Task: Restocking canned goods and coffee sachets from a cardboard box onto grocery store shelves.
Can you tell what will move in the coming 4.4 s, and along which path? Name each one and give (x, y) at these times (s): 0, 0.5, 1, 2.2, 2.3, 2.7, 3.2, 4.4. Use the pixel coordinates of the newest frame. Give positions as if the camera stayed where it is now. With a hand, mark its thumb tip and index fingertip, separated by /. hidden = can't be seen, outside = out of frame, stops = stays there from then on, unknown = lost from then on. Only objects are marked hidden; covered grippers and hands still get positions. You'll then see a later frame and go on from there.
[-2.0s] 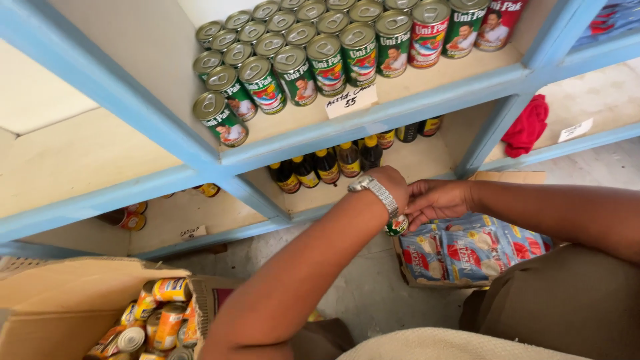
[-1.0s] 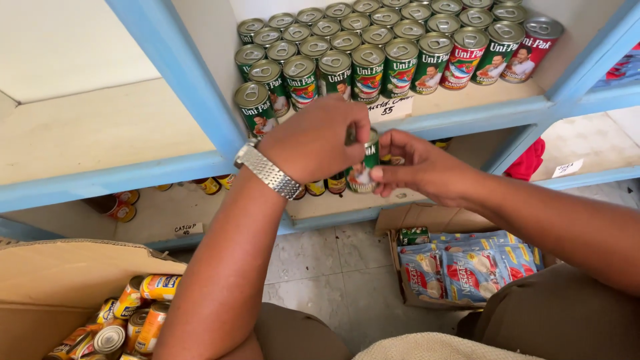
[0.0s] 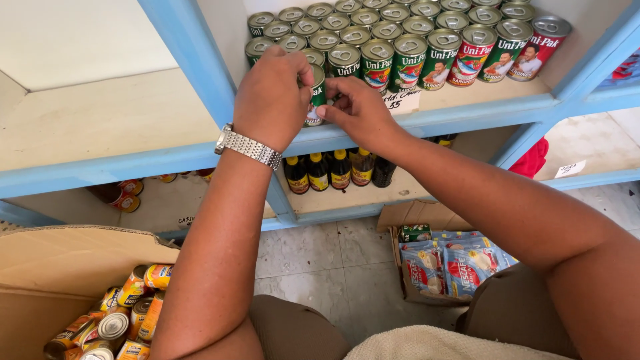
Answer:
green Uni-Pak sardine can: (314, 98) (314, 105) (311, 104) (298, 98) (299, 98) (298, 94) (298, 92) (277, 100)
green Uni-Pak sardine can: (415, 233) (415, 233) (415, 233) (415, 233) (415, 233) (415, 233) (415, 233) (420, 211)
left hand: (305, 91)/(303, 84) (308, 100)/(307, 95) (302, 108)/(307, 95) (289, 106)/(293, 90) (290, 107)/(294, 90) (288, 102)/(292, 85) (303, 99)/(302, 77) (405, 218)/(403, 215)
right hand: (319, 113)/(322, 90) (324, 121)/(317, 92) (332, 119)/(332, 105) (329, 130)/(314, 118) (326, 134)/(309, 120) (325, 141)/(306, 116) (330, 163)/(312, 114) (430, 229)/(416, 216)

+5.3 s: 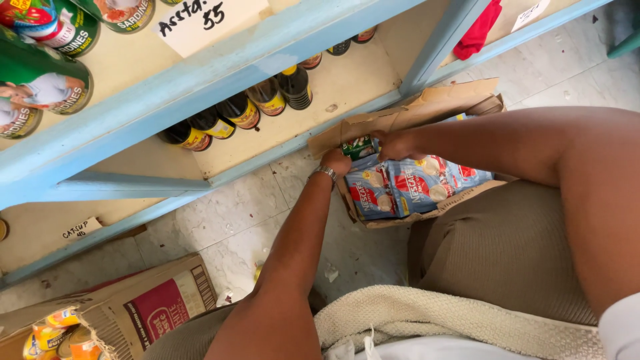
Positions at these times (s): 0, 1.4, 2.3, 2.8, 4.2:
green Uni-Pak sardine can: (360, 148) (364, 150) (306, 215) (129, 158) (23, 81)
left hand: (348, 162)/(346, 160) (359, 143)/(351, 138) (303, 224)/(287, 216) (65, 198)/(13, 180) outside
right hand: (378, 163)/(370, 138) (372, 156)/(370, 152) (325, 214)/(306, 203) (192, 187)/(176, 147) (170, 213)/(75, 121)

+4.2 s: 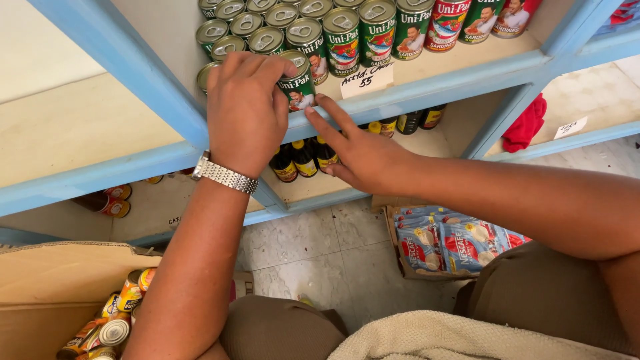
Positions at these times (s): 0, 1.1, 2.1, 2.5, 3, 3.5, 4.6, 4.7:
green Uni-Pak sardine can: (296, 82) (298, 77) (309, 83) (303, 86) stops
blue Nescafe sachet bundle: (467, 246) (467, 246) (467, 246) (467, 246) (467, 246) (495, 192) (435, 173) (431, 167)
left hand: (279, 90)/(289, 75) (295, 87)/(299, 48) (285, 107)/(298, 72) (399, 192)/(419, 186) (391, 192)/(405, 189) (393, 216)/(411, 201) (400, 191)/(403, 174) (397, 187)/(399, 171)
right hand: (327, 168)/(308, 104) (329, 163)/(308, 100) (340, 166)/(312, 116) (396, 200)/(383, 186) (462, 221)/(451, 207) (451, 222)/(446, 211) (420, 162)/(412, 136) (421, 162)/(410, 125)

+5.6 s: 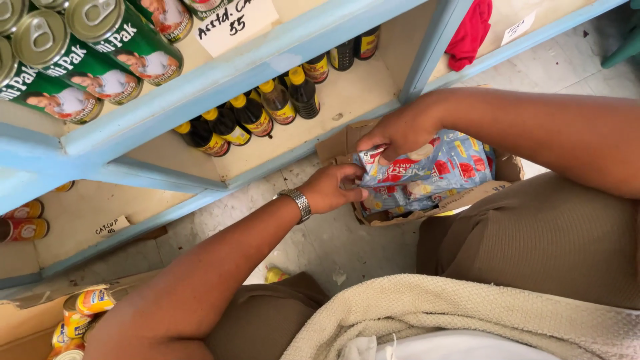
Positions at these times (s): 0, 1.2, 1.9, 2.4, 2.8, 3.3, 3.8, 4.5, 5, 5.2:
blue Nescafe sachet bundle: (400, 170) hidden (148, 10) hidden hidden hidden hidden hidden outside outside
left hand: (366, 196)/(365, 177) (314, 120)/(311, 93) (199, 30)/(206, 22) (276, 64)/(276, 46) (292, 79)/(275, 42) (275, 62)/(263, 33) (276, 65)/(265, 42) (302, 75)/(265, 3) (278, 36)/outside (276, 16)/outside
right hand: (382, 167)/(370, 161) (347, 84)/(329, 101) (348, 42)/(330, 37) (351, 24)/(331, 12) (353, 42)/(336, 20) (366, 17)/outside (368, 6)/outside (372, 20)/outside (369, 29)/outside (377, 19)/outside

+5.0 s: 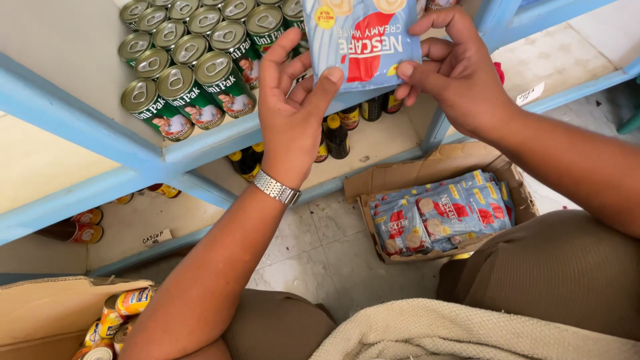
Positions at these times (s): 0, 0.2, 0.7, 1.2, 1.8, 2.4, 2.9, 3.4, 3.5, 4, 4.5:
blue Nescafe sachet bundle: (362, 35) (371, 18) (380, 3) outside outside outside outside hidden hidden hidden hidden
blue Nescafe sachet pack: (402, 229) (402, 229) (402, 229) (402, 229) (402, 229) (402, 229) (402, 229) (402, 229) (402, 229) (402, 229) (401, 206)
left hand: (334, 76)/(301, 35) (334, 61)/(317, 35) (317, 17)/outside outside (397, 20)/outside (403, 19)/outside (408, 21)/outside (429, 142)/(414, 78) (422, 166)/(414, 115) (386, 209)/(392, 198) (382, 220)/(383, 206)
right hand: (403, 73)/(413, 35) (410, 66)/(414, 43) (411, 64)/(406, 36) (413, 18)/outside outside (410, 2)/outside (417, 17)/outside (418, 104)/(419, 88) (421, 132)/(423, 123) (417, 217)/(399, 192) (415, 219)/(406, 214)

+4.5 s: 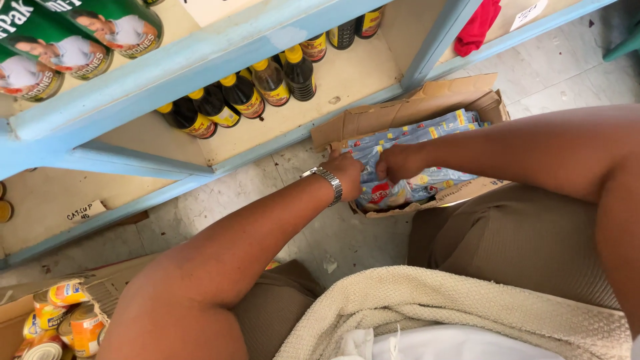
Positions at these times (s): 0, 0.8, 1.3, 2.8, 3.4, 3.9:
blue Nescafe sachet pack: (378, 186) (384, 144) (387, 156) (438, 178) (445, 22) outside
left hand: (358, 190)/(359, 174) (330, 131)/(332, 119) (330, 135)/(319, 100) (356, 138)/(354, 127) (345, 52)/(340, 40) outside
right hand: (393, 186)/(384, 180) (379, 138)/(367, 119) (370, 117)/(352, 104) (379, 112)/(374, 108) (460, 33)/outside outside

